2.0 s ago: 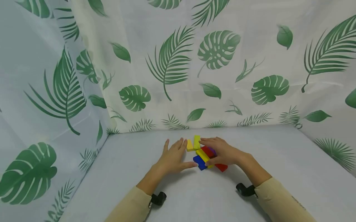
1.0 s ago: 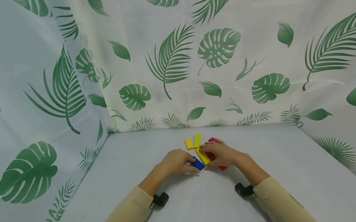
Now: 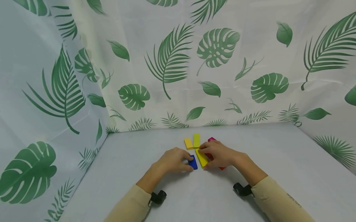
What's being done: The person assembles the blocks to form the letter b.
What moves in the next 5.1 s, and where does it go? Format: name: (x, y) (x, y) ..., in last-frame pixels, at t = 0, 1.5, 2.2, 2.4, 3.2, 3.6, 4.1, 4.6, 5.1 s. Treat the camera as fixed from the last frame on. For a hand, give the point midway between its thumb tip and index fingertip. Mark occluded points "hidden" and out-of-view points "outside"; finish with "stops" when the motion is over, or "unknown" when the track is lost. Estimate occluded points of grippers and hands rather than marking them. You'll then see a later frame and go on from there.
blue block: (193, 162) (168, 167) (173, 172) (175, 173) (176, 175) (176, 176) stops
bright yellow block: (201, 158) (184, 157) (183, 156) (182, 156) (181, 156) (179, 158) (177, 159) stops
left hand: (199, 164) (174, 168) (179, 174) (180, 175) (182, 177) (182, 178) stops
right hand: (206, 159) (189, 159) (189, 156) (188, 155) (187, 156) (185, 158) (184, 160) stops

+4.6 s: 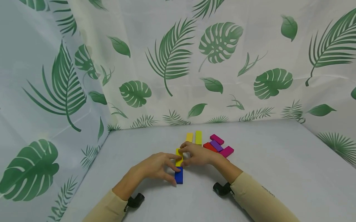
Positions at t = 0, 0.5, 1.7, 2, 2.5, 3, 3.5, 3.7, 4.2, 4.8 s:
pale orange-yellow block: (190, 138) (190, 138) (190, 138) (190, 138) (189, 139) (189, 138) (189, 137) (187, 138) (183, 139) (183, 140)
right hand: (186, 159) (185, 159) (190, 142) (191, 140) (192, 138) (193, 138) (194, 138) (192, 139) (189, 140) (189, 140)

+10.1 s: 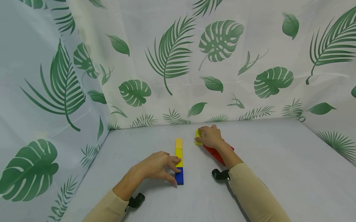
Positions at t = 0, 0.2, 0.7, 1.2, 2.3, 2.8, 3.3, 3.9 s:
lime-yellow block: (198, 137) (198, 137) (198, 137) (198, 138) (189, 131) (179, 129) stops
right hand: (202, 134) (202, 135) (202, 138) (202, 140) (194, 133) (184, 131) stops

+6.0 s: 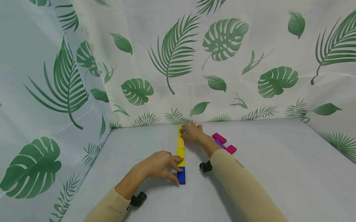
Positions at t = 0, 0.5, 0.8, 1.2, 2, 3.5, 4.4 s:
right hand: (186, 134) (186, 134) (187, 132) (192, 134) (200, 133) (214, 144) (211, 146)

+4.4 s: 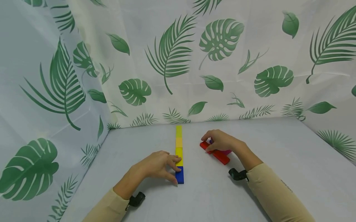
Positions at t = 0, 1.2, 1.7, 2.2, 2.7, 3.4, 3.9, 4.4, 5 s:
red block: (206, 147) (200, 146) (196, 146) (195, 147) (193, 148) (190, 148) stops
right hand: (209, 145) (204, 147) (202, 147) (201, 147) (200, 148) (197, 148) stops

